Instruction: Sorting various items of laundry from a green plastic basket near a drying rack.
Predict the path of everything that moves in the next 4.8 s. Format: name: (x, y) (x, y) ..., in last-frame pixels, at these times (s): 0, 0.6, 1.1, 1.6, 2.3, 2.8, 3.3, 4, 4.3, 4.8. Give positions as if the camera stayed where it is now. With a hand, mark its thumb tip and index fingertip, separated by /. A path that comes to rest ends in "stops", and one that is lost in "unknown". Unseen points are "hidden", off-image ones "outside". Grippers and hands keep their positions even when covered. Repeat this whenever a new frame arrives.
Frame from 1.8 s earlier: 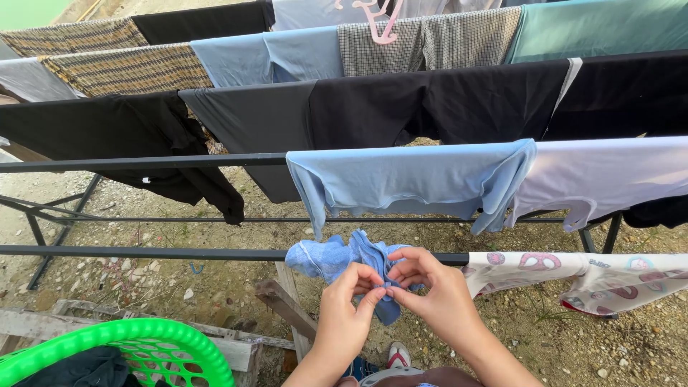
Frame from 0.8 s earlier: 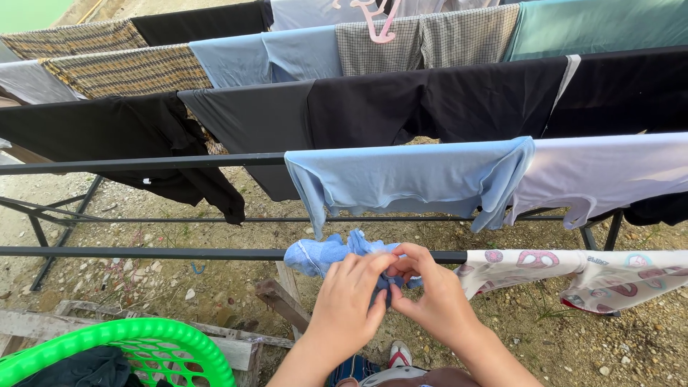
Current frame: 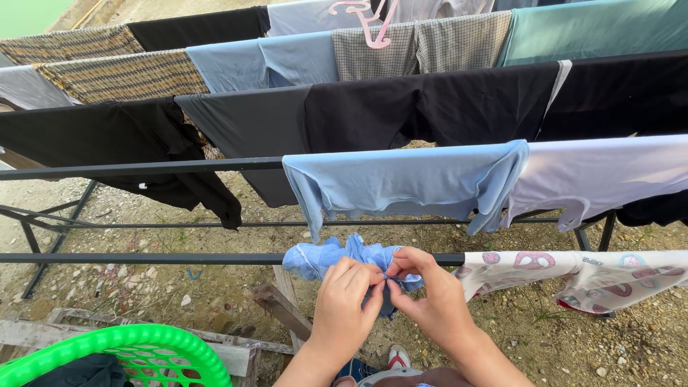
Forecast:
left hand: (381, 288)/(377, 281) (378, 285)/(373, 280) (380, 284)/(374, 281) (385, 286)/(378, 285) (388, 289)/(382, 280) (381, 282)/(376, 275) (321, 286)/(333, 284) (224, 267)/(215, 258) (187, 265)/(154, 266) (264, 249)/(257, 258)
right hand: (390, 284)/(399, 250) (386, 288)/(390, 275) (390, 285)/(398, 281) (393, 283)/(397, 275) (397, 282)/(402, 275) (389, 291)/(392, 282) (437, 247)/(437, 245) (467, 230)/(457, 216) (513, 227)/(515, 198) (474, 225)/(480, 224)

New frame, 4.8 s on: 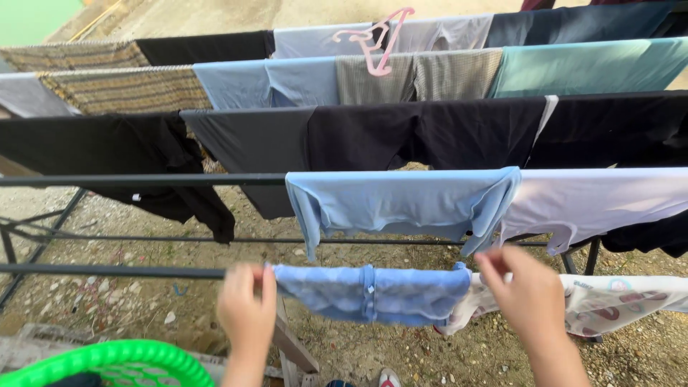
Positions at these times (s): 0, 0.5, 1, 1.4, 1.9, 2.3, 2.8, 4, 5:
small blue checked button shirt: (369, 292) (356, 305) (349, 313) (329, 308) outside stops
left hand: (270, 271)/(262, 280) (283, 289)/(282, 297) (288, 300)/(269, 276) (309, 346)/(295, 313) outside outside outside outside outside/(157, 369)
right hand: (479, 260)/(484, 258) (452, 304)/(455, 308) (475, 311)/(489, 315) (413, 268)/(420, 266) outside/(221, 368) outside (212, 379)/(186, 353) (255, 282)/(255, 289) (194, 363)/(202, 354)

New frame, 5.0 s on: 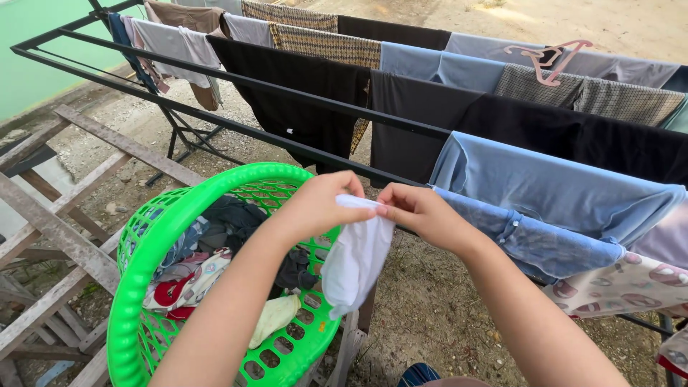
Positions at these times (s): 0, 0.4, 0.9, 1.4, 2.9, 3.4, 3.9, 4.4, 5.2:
small white undershirt: (357, 253) (411, 228) (397, 219) (403, 218) (405, 231) (444, 251) (515, 264) (520, 279) (557, 326)
left hand: (372, 215)/(357, 205) (365, 191)/(370, 186) (387, 126)/(391, 139) (398, 138)/(409, 156) (354, 176)/(362, 166) (377, 245)/(380, 220) (436, 276)/(418, 229) (451, 240)/(459, 221) (582, 328)/(608, 314)
right hand: (379, 213)/(379, 213) (409, 179)/(407, 189) (421, 217)/(421, 207) (414, 184)/(413, 181) (482, 205)/(462, 201) (495, 209)/(475, 211) (572, 222)/(548, 214) (573, 272)/(556, 268) (439, 306)/(412, 284)

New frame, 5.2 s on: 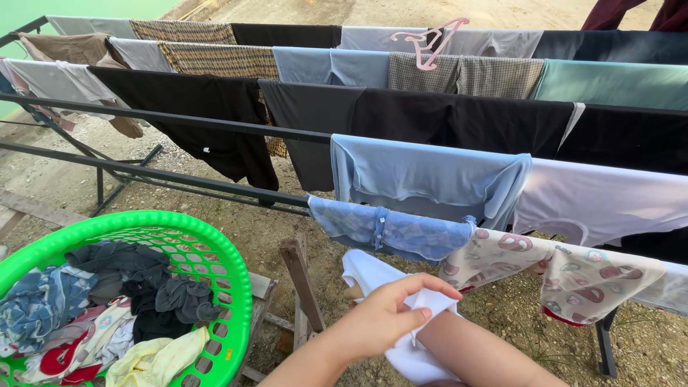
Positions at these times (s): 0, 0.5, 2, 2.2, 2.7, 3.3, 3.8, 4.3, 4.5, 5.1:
small white undershirt: (403, 317) (354, 238) (342, 251) (339, 239) (304, 260) (325, 269) (330, 248) (309, 271) (313, 248) (323, 277)
left hand: (427, 313)/(452, 294) (260, 256)/(262, 242) (318, 254)/(303, 234) (290, 249)/(291, 239) (227, 245)/(237, 225) (243, 274)/(256, 275) (243, 276)/(258, 255) (214, 292)/(253, 248) (226, 260)/(239, 212) (290, 261)/(285, 241)
right hand: (319, 310)/(296, 292) (442, 193)/(427, 174) (357, 212)/(346, 203) (378, 201)/(365, 192) (386, 205)/(384, 190) (391, 237)/(387, 227) (398, 236)/(366, 217) (396, 208)/(379, 200) (363, 192)/(350, 189) (322, 219)/(298, 195)

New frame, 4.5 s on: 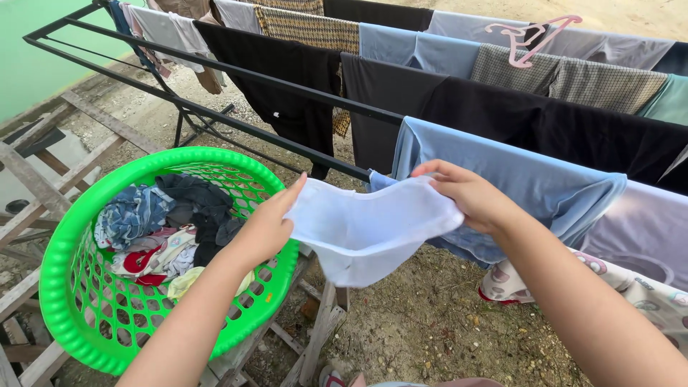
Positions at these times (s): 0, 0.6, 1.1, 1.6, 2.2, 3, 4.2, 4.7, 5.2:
small white undershirt: (365, 228) (366, 258) (328, 219) (388, 181) (379, 158) (258, 139) (349, 171) (345, 165) (326, 177)
left hand: (284, 222)/(304, 180) (336, 237)/(334, 218) (324, 163)/(322, 130) (328, 207)/(318, 203) (305, 144)/(292, 146) (192, 55)/(178, 47) (304, 142)/(298, 147) (310, 144)/(299, 133) (275, 236)/(276, 235)
right hand: (425, 184)/(413, 178) (383, 201)/(364, 174) (328, 163)/(333, 151) (382, 92)/(389, 83) (436, 63)/(447, 55) (346, 123)/(349, 112) (387, 160)/(389, 168) (393, 159)/(396, 151) (314, 200)/(303, 195)

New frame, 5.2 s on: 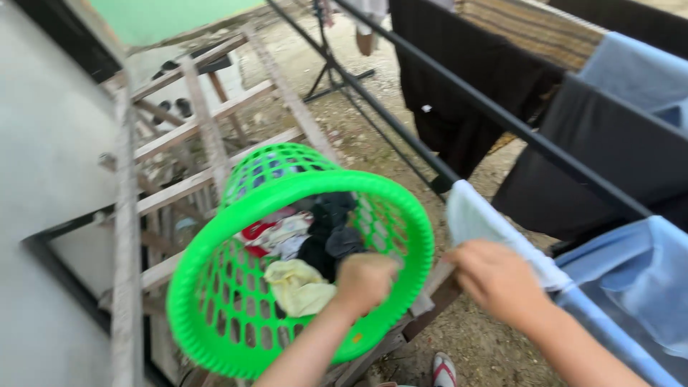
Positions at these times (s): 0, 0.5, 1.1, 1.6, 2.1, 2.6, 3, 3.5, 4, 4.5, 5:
pale yellow underwear: (298, 288) (325, 302) (320, 293) (374, 275) (479, 223) (545, 188) (562, 209) (613, 181) outside (674, 149) (602, 168)
dark gray crumpled garment: (345, 243) (353, 252) (414, 226) (414, 226) (414, 226) (414, 226) (414, 226) (414, 226) (414, 226) hidden hidden
left hand: (385, 270)/(386, 268) (301, 295)/(295, 284) (305, 291)/(314, 271) (318, 264)/(332, 254) (425, 199)/(452, 165) (539, 133)/(556, 132) (562, 106)/(576, 108) (625, 150)/(573, 130) (670, 134)/(649, 122) (601, 149)/(599, 153) (544, 167)/(532, 172)
right hand: (460, 271)/(449, 257) (372, 273)/(357, 261) (346, 281)/(336, 268) (439, 254)/(420, 231) (551, 252)/(534, 248) (548, 180)/(522, 168) (608, 281)/(599, 276) (654, 274)/(663, 253) outside (673, 89)/(664, 87) (653, 128)/(647, 124)

